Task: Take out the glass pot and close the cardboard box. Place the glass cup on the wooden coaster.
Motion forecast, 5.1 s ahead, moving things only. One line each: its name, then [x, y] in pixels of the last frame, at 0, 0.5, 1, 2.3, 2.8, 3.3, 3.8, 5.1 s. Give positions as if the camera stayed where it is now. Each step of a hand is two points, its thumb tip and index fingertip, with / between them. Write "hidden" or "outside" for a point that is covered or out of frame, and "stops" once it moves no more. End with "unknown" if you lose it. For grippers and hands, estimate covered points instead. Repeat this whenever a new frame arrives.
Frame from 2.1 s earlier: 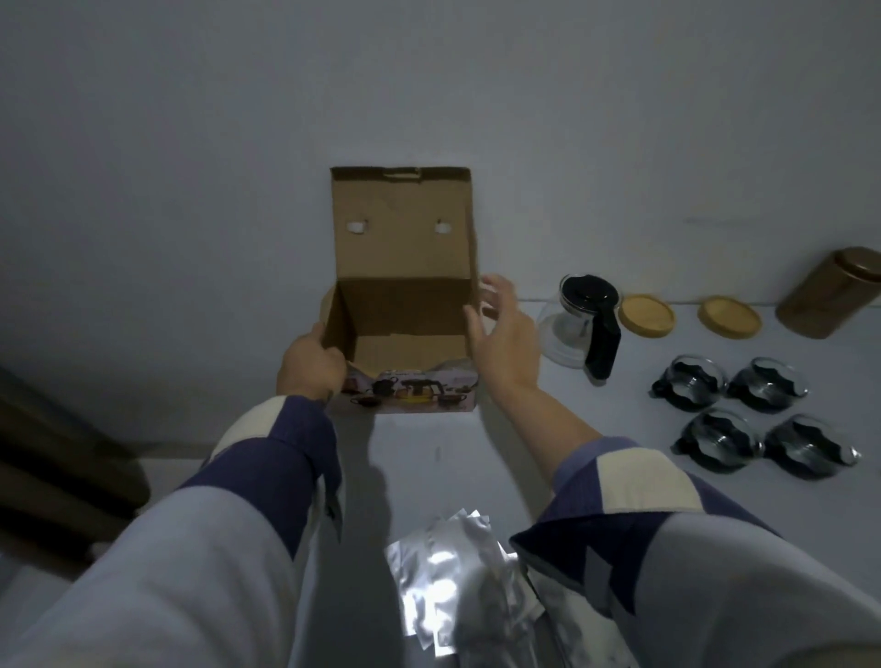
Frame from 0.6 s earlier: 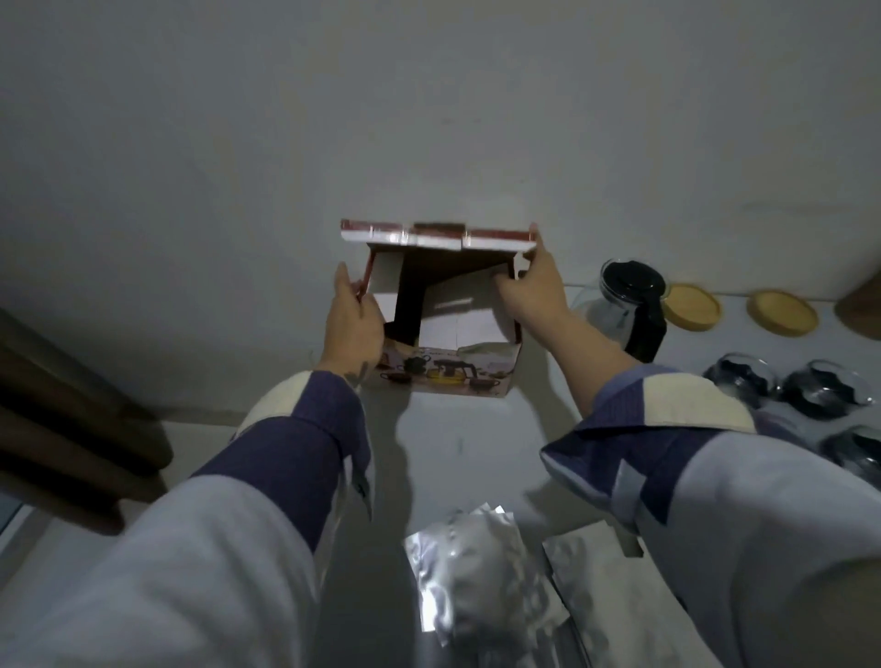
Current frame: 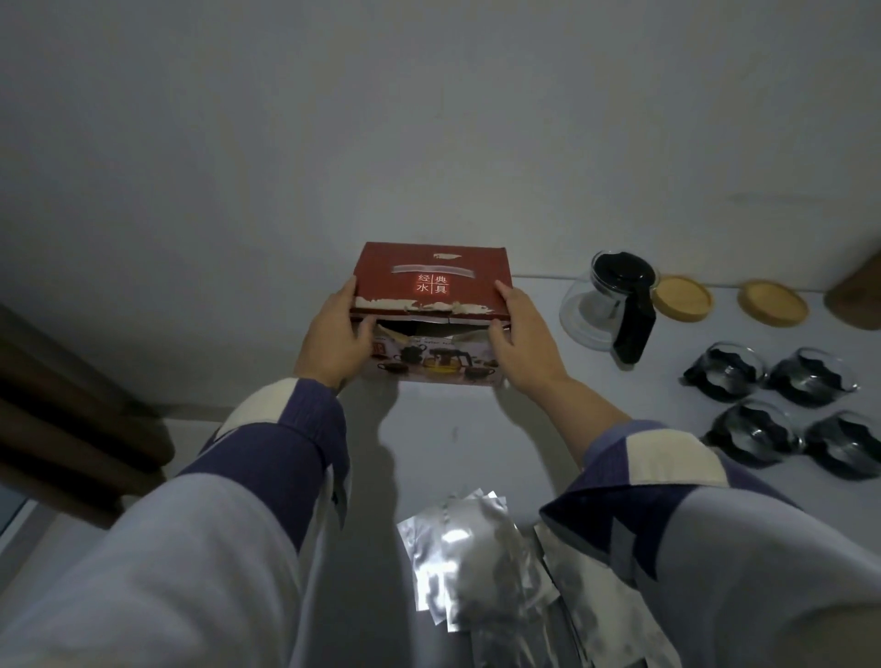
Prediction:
red cardboard box: [434, 311] [433, 310] [438, 314] [437, 279] stops
round wooden coaster: [683, 296] [683, 296] [683, 296] [683, 296] [683, 296] [688, 298] [709, 317] [709, 348]
left hand: [372, 315]/[368, 271] [360, 302]/[362, 272] [370, 320]/[368, 285] [564, 333]/[557, 297] [669, 435]/[616, 374] [666, 440]/[616, 370] [664, 445]/[618, 373] [661, 440]/[607, 373]
right hand: [492, 318]/[499, 280] [494, 319]/[501, 281] [491, 338]/[498, 293] [663, 275]/[655, 233] [746, 296]/[734, 296] [722, 318]/[717, 316] [743, 320]/[752, 330] [752, 416]/[798, 378]

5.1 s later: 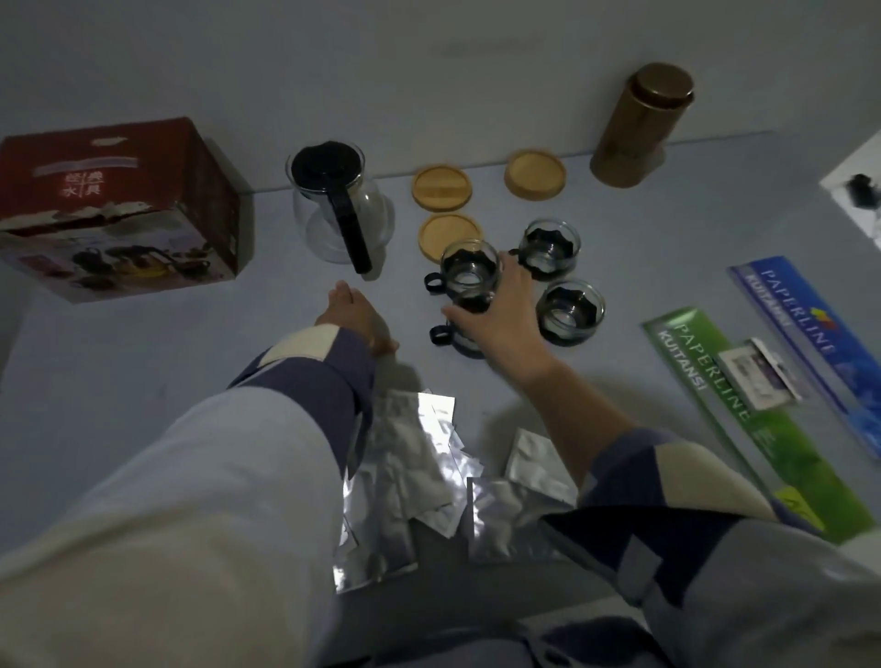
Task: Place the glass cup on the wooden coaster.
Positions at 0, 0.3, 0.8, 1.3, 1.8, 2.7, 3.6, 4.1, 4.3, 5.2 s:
glass cup with black handle: [468, 331] [474, 324] [473, 277] [451, 178] [444, 171] stops
glass cup with black handle: [469, 271] [469, 271] [469, 271] [469, 271] [469, 271] [469, 267] [452, 215] [450, 222] stops
left hand: [397, 346]/[344, 286] [393, 346]/[344, 287] [389, 328]/[349, 288] [383, 326]/[355, 292] [385, 329]/[356, 295] [384, 329]/[355, 293] [389, 332]/[356, 291] [387, 333]/[355, 292] [387, 332]/[353, 290] [484, 302]/[462, 279]
right hand: [443, 306]/[499, 254] [447, 347]/[504, 298] [440, 304]/[498, 261] [425, 198]/[476, 163] [421, 193]/[467, 161] [441, 290]/[496, 239] [422, 240]/[474, 201] [423, 247]/[477, 205] [445, 254]/[490, 202] [561, 189]/[552, 190]

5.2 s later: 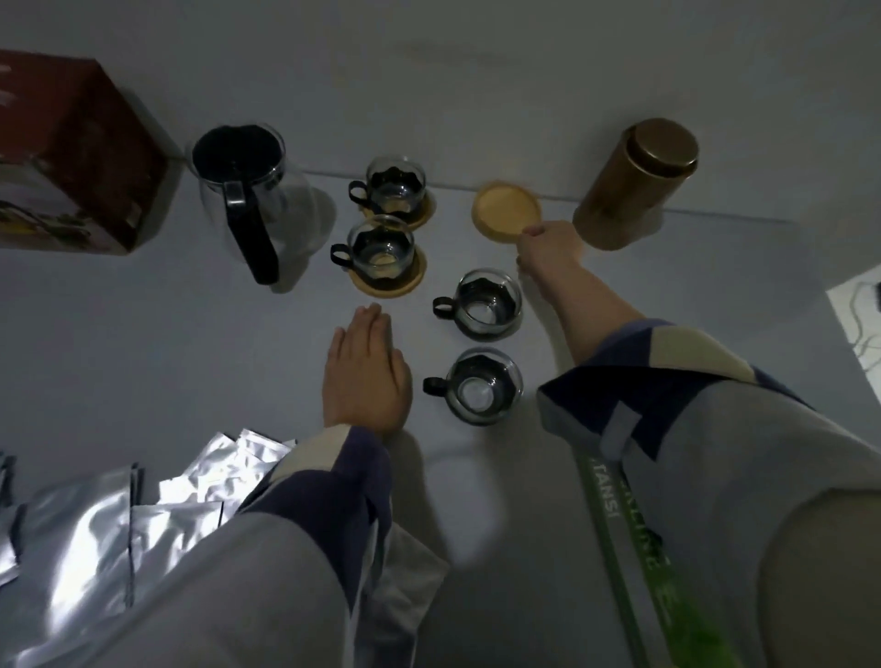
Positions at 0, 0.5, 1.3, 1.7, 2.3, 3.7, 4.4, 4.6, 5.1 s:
round wooden coaster: [507, 211] [509, 235] [513, 272] [514, 281] stops
glass cup with black handle: [482, 386] [482, 386] [482, 386] [482, 386] [486, 387] [510, 200] stops

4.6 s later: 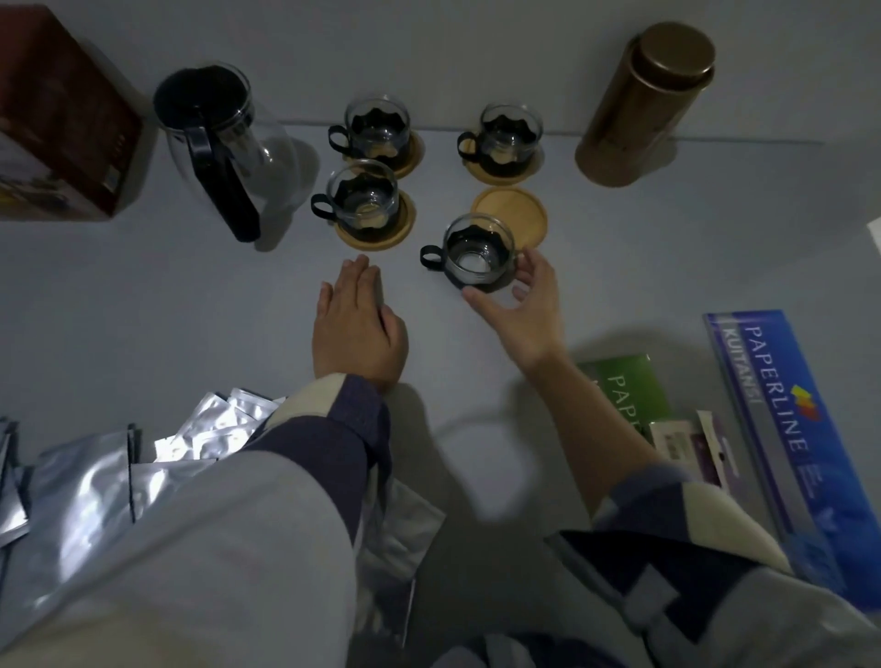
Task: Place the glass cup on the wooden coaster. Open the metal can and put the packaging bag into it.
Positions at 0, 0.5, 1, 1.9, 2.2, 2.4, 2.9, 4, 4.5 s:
glass cup with black handle: [478, 251] [477, 252] [514, 195] [510, 208] stops
round bronze can lid: [674, 54] [674, 54] [674, 54] [674, 54] [674, 54] [674, 54] [665, 54] [655, 53] [686, 11]
left hand: [382, 307]/[369, 266] [381, 307]/[368, 265] [382, 307]/[369, 266] [384, 304]/[369, 264] [383, 304]/[374, 266] [448, 233]/[448, 213] [636, 161]/[614, 126] [667, 135]/[635, 69] [667, 139]/[631, 81]
right hand: [467, 290]/[528, 251] [442, 270]/[510, 244] [476, 214]/[539, 190] [471, 248]/[558, 196] [540, 260]/[581, 220] [623, 176]/[635, 155] [642, 56]/[667, 36] [641, 50]/[636, 23] outside

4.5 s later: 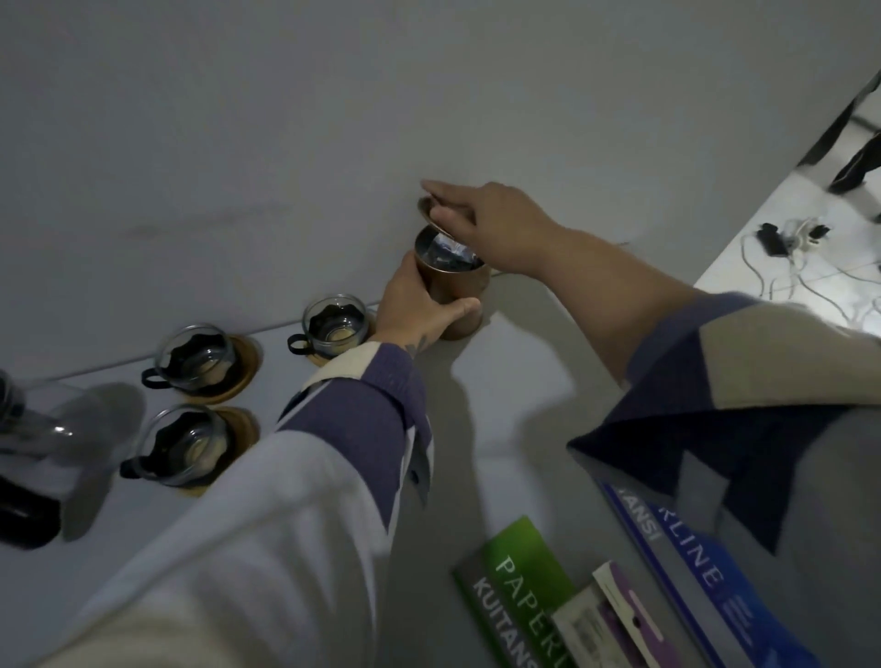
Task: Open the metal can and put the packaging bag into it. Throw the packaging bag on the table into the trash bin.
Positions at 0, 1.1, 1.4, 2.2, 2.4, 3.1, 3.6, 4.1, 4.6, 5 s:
round bronze can lid: [446, 211] [464, 395] [472, 398] stops
left hand: [482, 301]/[436, 255] [431, 321]/[382, 264] [293, 502]/[260, 430] outside outside outside outside outside outside outside
right hand: [434, 208]/[422, 179] [444, 425]/[462, 375] [367, 559]/[388, 476] outside outside outside outside outside outside outside

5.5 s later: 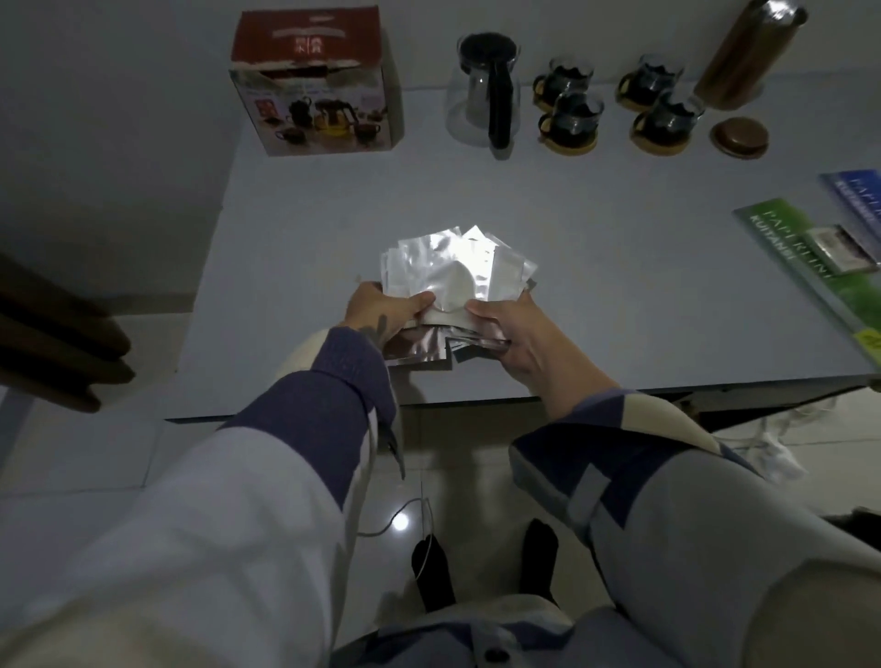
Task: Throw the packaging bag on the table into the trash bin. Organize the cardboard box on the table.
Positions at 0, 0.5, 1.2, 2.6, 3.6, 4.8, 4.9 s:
bunch of silver foil bags: [452, 287] [522, 298] outside outside hidden hidden hidden
green Paperline receipt book: [819, 275] [819, 275] [819, 275] [819, 275] [852, 270] outside outside
blue Paperline receipt book: [858, 200] [858, 200] [858, 200] [858, 200] [858, 200] outside outside
small white and purple box: [840, 249] [840, 249] [840, 249] [840, 249] [822, 246] outside outside
left hand: [434, 294]/[404, 302] [503, 310]/[489, 299] outside outside [776, 248]/[731, 208] [806, 145]/[784, 146] [822, 132]/[809, 133]
right hand: [457, 310]/[483, 286] [530, 323]/[542, 314] outside outside [810, 251]/[847, 241] outside outside

